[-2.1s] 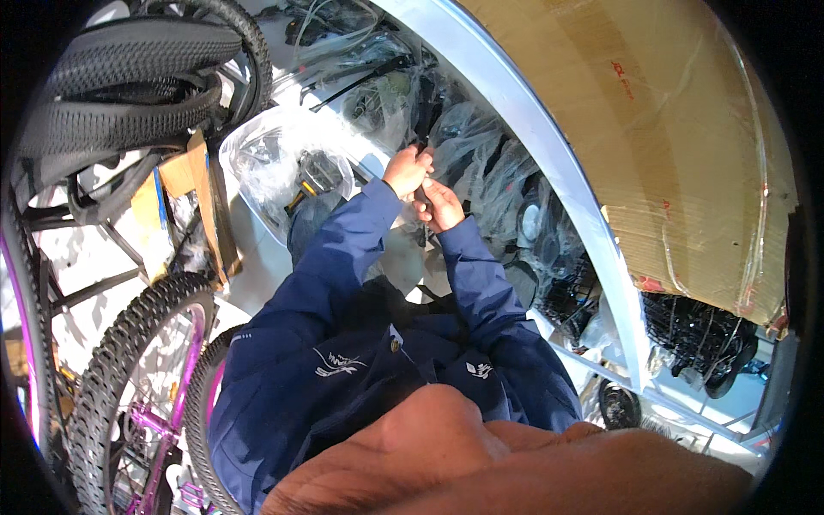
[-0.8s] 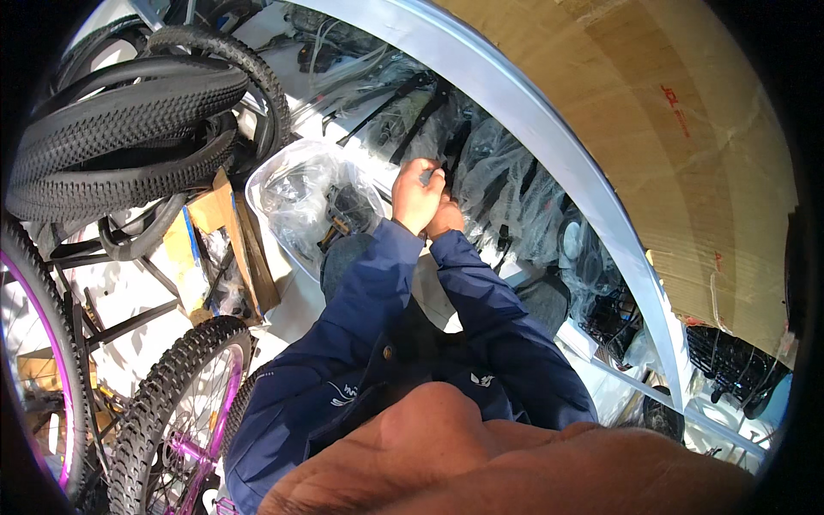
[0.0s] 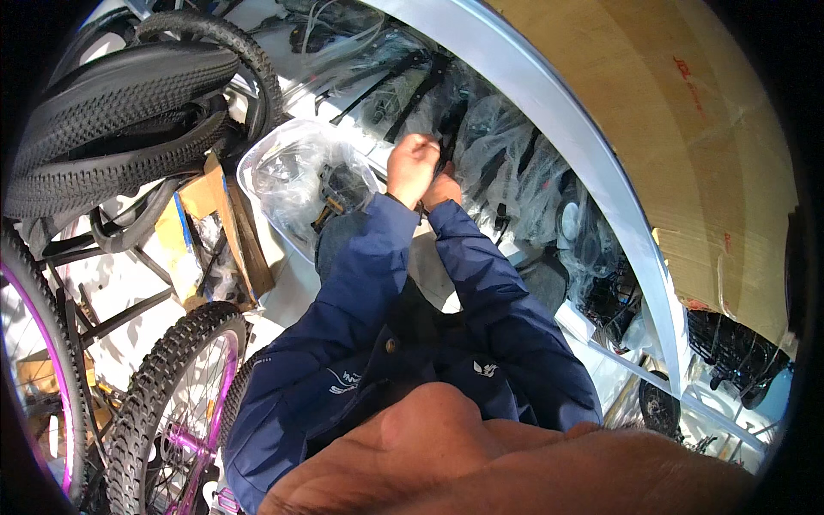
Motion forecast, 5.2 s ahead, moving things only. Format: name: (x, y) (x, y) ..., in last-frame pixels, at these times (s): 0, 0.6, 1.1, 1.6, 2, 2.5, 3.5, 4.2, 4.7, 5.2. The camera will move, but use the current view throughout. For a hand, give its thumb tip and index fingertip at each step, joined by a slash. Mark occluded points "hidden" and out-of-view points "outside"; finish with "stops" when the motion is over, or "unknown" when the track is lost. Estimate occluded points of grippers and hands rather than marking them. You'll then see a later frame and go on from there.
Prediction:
black kickstand: (448, 136) (462, 149) (456, 150) (456, 150) (455, 151) (459, 133) (403, 98) stops
black kickstand: hidden (437, 161) (437, 161) (437, 161) hidden hidden (451, 142) (438, 122) (422, 117) (422, 117)
left hand: (432, 144)/(432, 141) (387, 128)/(384, 122) (390, 128)/(388, 123) (390, 129)/(388, 123) (379, 129)/(378, 123) (385, 129)/(384, 123) (381, 131)/(378, 125) (384, 131)/(383, 124) stops
right hand: (419, 185)/(454, 162) (436, 178)/(447, 178) (418, 197)/(436, 188) (405, 220)/(415, 211) (447, 188)/(443, 185) (442, 178)/(430, 170) (424, 175)/(446, 170) (440, 123)/(420, 122) (426, 174)/(438, 172) (456, 166)/(455, 174)

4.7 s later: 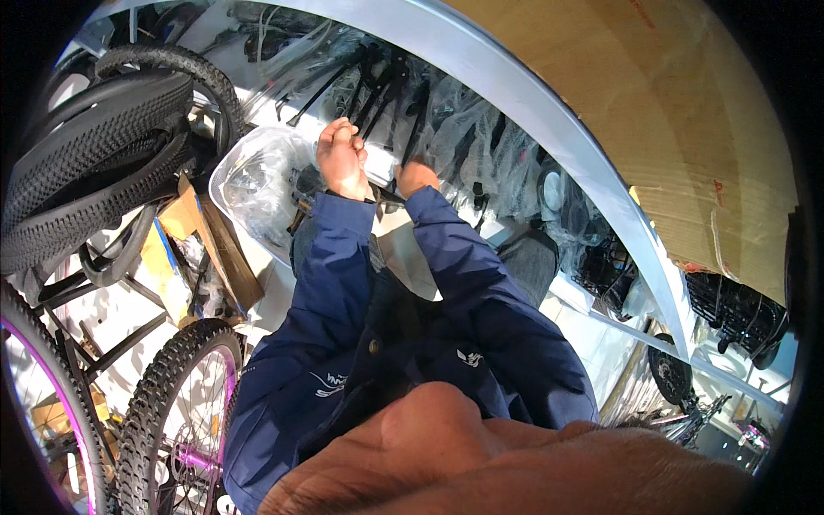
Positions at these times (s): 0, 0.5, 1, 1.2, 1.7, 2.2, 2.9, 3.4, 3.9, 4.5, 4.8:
black kickstand: (416, 129) (430, 121) (422, 110) (394, 97) (342, 100) stops
kickstand in clear plastic bag: hidden hidden hidden hidden (450, 128) (447, 122) (457, 143) (405, 110) (397, 104) stops
left hand: (346, 125)/(343, 119) (349, 126)/(347, 120) (356, 127)/(355, 120) (354, 128)/(353, 120) (359, 129)/(357, 122) (368, 128)/(368, 121) (375, 130)/(375, 124) (379, 134)/(380, 127) (388, 137)/(390, 131) stops
right hand: (398, 162)/(410, 159) (428, 150)/(428, 159) (413, 132)/(409, 146) (360, 117)/(358, 127) (403, 140)/(416, 128) (425, 133)/(434, 122) (459, 157)/(464, 145) (406, 81)/(412, 73) (464, 90)/(465, 83) (481, 51)/(486, 42) (486, 34)/(493, 24)

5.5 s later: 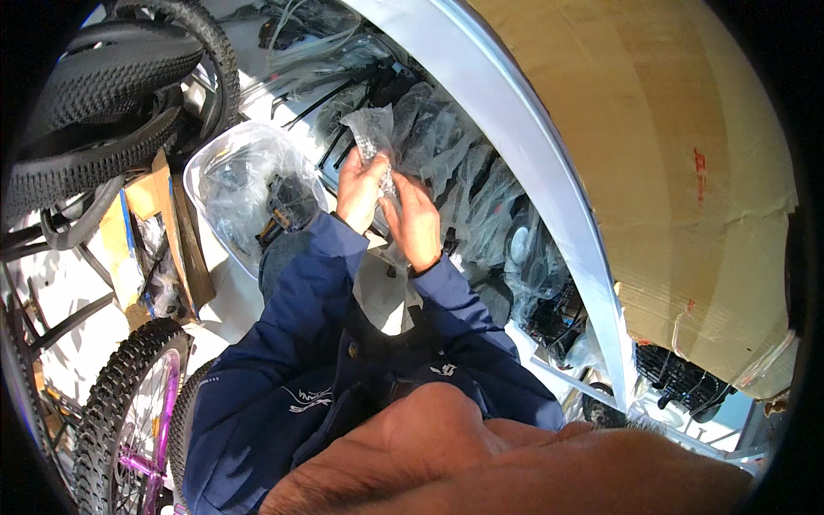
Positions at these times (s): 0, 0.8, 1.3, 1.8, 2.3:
bubble-wrapped part with red mark: (375, 148) (422, 195) (362, 153) stops
kickstand in clear plastic bag: hidden hidden (420, 188) (414, 169) (414, 181)
left hand: (385, 154)/(386, 143) (418, 194)/(423, 192) (368, 150)/(374, 146) (362, 149)/(367, 146) (360, 149)/(365, 147)
right hand: (390, 202)/(400, 176) (411, 235)/(411, 231) (413, 168)/(422, 164) (394, 198)/(402, 195) (371, 257)/(385, 234)

